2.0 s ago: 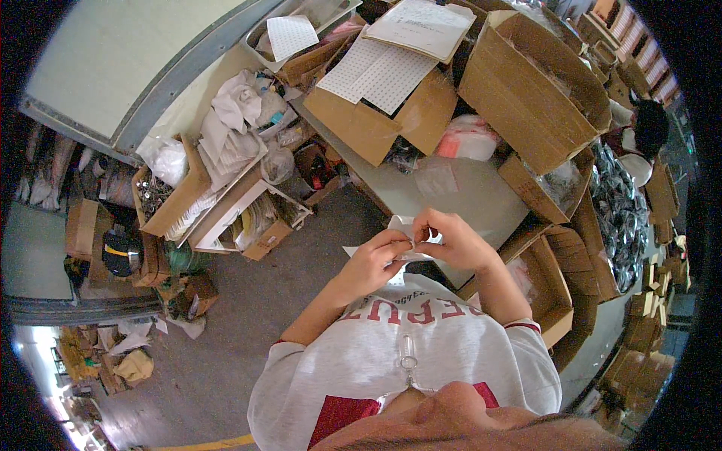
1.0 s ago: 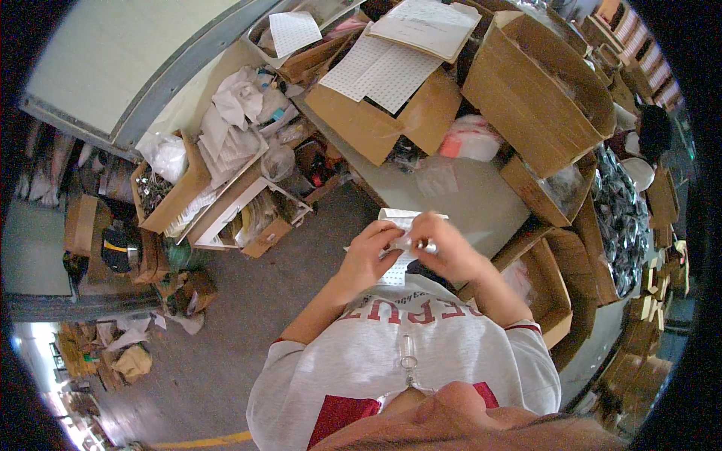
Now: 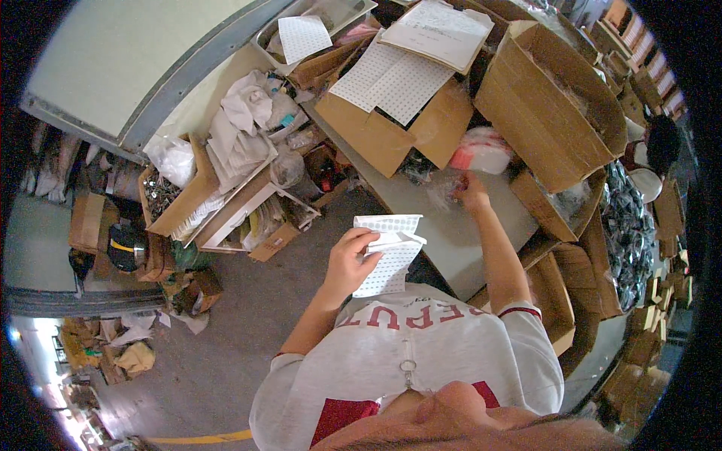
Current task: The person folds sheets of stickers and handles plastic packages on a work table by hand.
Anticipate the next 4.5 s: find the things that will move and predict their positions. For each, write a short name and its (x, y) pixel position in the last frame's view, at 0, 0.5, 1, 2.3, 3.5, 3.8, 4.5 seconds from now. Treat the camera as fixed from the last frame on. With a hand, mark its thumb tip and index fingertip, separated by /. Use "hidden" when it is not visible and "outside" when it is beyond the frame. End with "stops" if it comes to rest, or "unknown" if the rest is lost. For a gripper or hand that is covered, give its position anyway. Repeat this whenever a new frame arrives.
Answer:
white sticker sheets with small dark marks: (387, 258) (389, 258) (386, 260) (389, 265) (448, 254) (456, 255) (566, 220)
sheet of round silver stickers: (387, 223) (389, 223) (386, 225) (388, 230) (446, 209) (468, 216) hidden
small clear plastic bag: (446, 189) (446, 190) (447, 191) (467, 200) hidden hidden hidden
left hand: (379, 253)/(377, 236) (381, 254)/(379, 235) (379, 256)/(376, 239) (379, 260)/(376, 243) (419, 234)/(423, 220) (436, 241)/(443, 223) (458, 187)/(460, 161)
right hand: (454, 196)/(461, 181) (458, 190)/(463, 178) (461, 186)/(465, 177) (462, 205)/(486, 200) (469, 251)/(475, 240) (471, 261)/(477, 246) (586, 223)/(602, 227)

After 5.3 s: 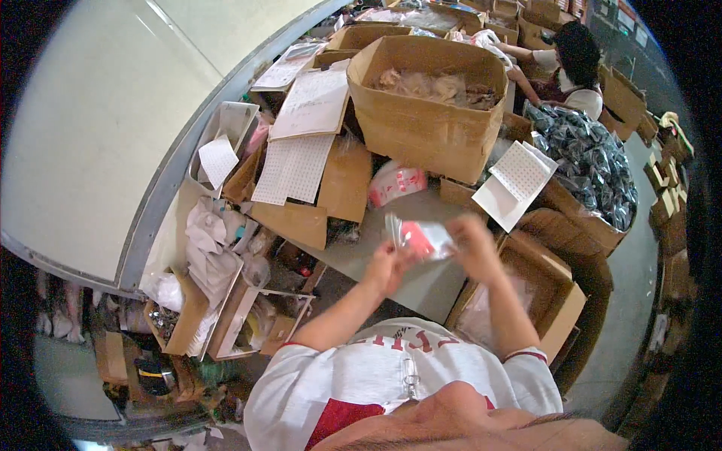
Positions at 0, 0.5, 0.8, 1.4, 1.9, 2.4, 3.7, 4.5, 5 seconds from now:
stack of clear zip bags with red strip: (422, 239) (391, 300) (382, 304) (365, 299) (359, 299) (378, 314) (449, 274) (434, 267) (391, 248)
clear plastic wrapper with red print: (420, 238) (389, 298) (378, 304) (359, 299) (352, 300) (370, 316) (219, 137) (210, 147) (208, 153)
left hand: (408, 247)/(408, 239) (404, 297)/(414, 298) (401, 302)/(407, 302) (396, 310)/(391, 314) (418, 327)/(411, 324) (373, 301)/(369, 293) (242, 167)/(239, 155) (245, 151)/(236, 150) (372, 249)/(382, 243)
right hand: (448, 247)/(452, 225) (406, 305)/(407, 292) (412, 302)/(409, 297) (401, 302)/(400, 295) (392, 297)/(388, 288) (399, 313)/(392, 300) (464, 277)/(464, 265) (450, 275)/(452, 259) (413, 246)/(419, 229)

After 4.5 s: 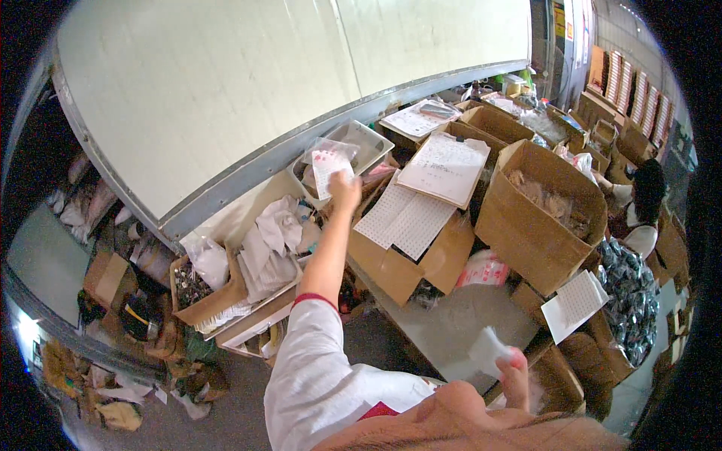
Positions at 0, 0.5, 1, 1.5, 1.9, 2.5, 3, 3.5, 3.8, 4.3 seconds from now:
stack of clear zip bags with red strip: (493, 353) (475, 327) (440, 344) (464, 337) (464, 345) (460, 349) (466, 352) (470, 346) (456, 349) (453, 341)
left hand: (359, 179)/(350, 173) (453, 322)/(458, 318) (433, 321)/(446, 329) (429, 315)/(447, 319) (432, 317)/(450, 307) (444, 311)/(459, 325) (458, 315)/(457, 338) (455, 306)/(465, 326) (441, 322)/(452, 328) (373, 345)/(377, 354)
right hand: (497, 364)/(503, 350) (484, 330)/(496, 318) (436, 348)/(440, 344) (473, 323)/(485, 311) (468, 352)/(471, 337) (458, 336)/(463, 333) (460, 338)/(464, 334) (478, 317)/(473, 321) (455, 329)/(462, 327) (461, 324)/(464, 320)

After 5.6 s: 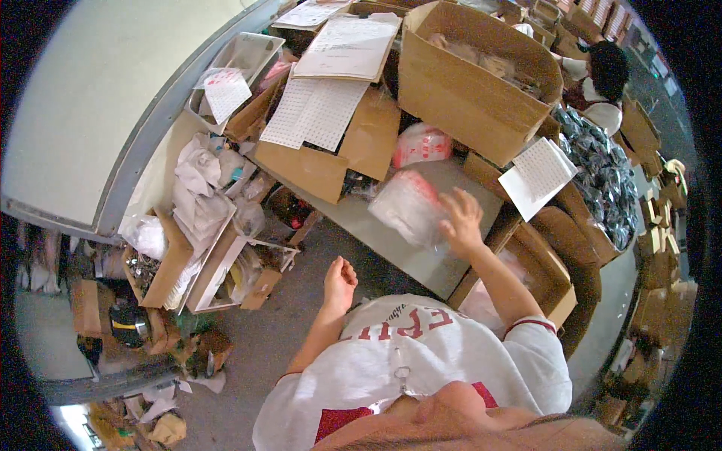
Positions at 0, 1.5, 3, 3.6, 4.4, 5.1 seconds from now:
white sticker sheets with small dark marks: (538, 177) (405, 254) (394, 281) (380, 280) (362, 283) (364, 282)
sheet of round silver stickers: hidden (350, 195) (386, 218) (358, 219) (333, 222) (353, 220)
left hand: (339, 258)/(344, 266) (358, 245)/(360, 231) (390, 273)/(386, 262) (373, 264)/(365, 259) (347, 262)/(342, 256) (356, 271)/(351, 263)
right hand: (440, 221)/(444, 199) (449, 255)/(445, 243) (424, 268)/(425, 257) (428, 251)/(428, 246) (441, 221)/(444, 208) (426, 207)/(432, 202)

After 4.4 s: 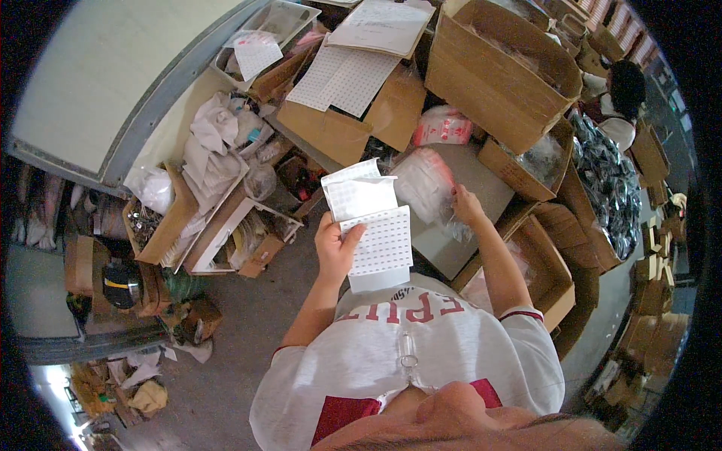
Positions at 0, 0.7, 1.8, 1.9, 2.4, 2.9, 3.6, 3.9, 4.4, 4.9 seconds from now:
white sticker sheets with small dark marks: (378, 242) (381, 242) (411, 221) (409, 221) (403, 252) (408, 231) (413, 229) (408, 237) (400, 245) (400, 245)
sheet of round silver stickers: (353, 183) (373, 183) (363, 189) (365, 192) (394, 196) (356, 171) (371, 173) (381, 175) (387, 182) (392, 185)
small clear plastic bag: (453, 220) (455, 222) hidden hidden (471, 205) stops
left hand: (363, 224)/(358, 218) (370, 234)/(366, 226) (372, 224)/(377, 221) (378, 228)/(384, 221) (383, 230)/(384, 224) (357, 220)/(360, 213) (392, 227)/(381, 222) (394, 232)/(385, 224) (395, 233)/(391, 221) (395, 234)/(391, 221)
right hand: (452, 205)/(457, 193) (441, 187)/(446, 183) (438, 196)/(439, 185) (437, 197)/(439, 185) (441, 236)/(426, 237) (450, 219)/(453, 199) (450, 206)/(438, 196) (427, 230)/(427, 219) (427, 229)/(432, 224) (437, 228)/(435, 220)

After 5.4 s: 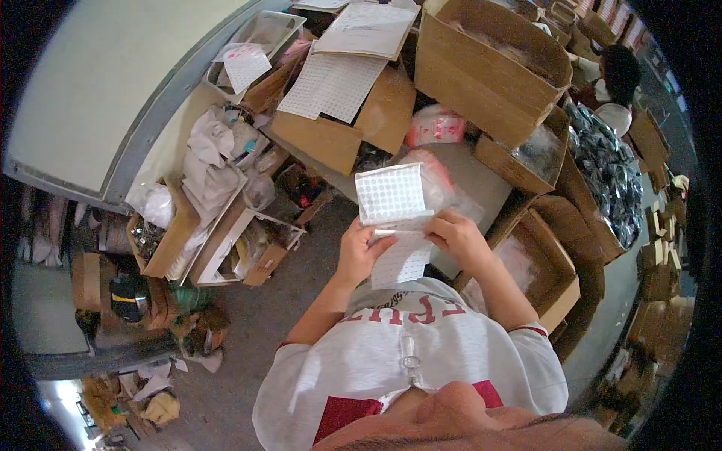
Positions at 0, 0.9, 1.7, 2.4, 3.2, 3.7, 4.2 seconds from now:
white sticker sheets with small dark marks: (399, 253) (386, 247) (391, 249) (384, 254) (384, 267) (390, 276) (385, 277)
sheet of round silver stickers: (390, 194) (363, 195) (372, 193) (374, 196) (426, 222) (438, 245) (442, 239)
small clear plastic bag: (467, 207) (468, 213) (459, 226) (459, 226) hidden hidden hidden
left hand: (395, 239)/(391, 226) (372, 234)/(369, 227) (379, 238)/(373, 230) (369, 243)/(364, 238) (363, 242)/(373, 228) (380, 241)/(398, 231) (379, 252)/(382, 244)
right hand: (433, 238)/(433, 231) (471, 215)/(484, 198) (448, 194)/(454, 194) (448, 191)/(438, 186) (442, 231)/(437, 220) (431, 218)/(436, 226) (438, 222)/(432, 222)

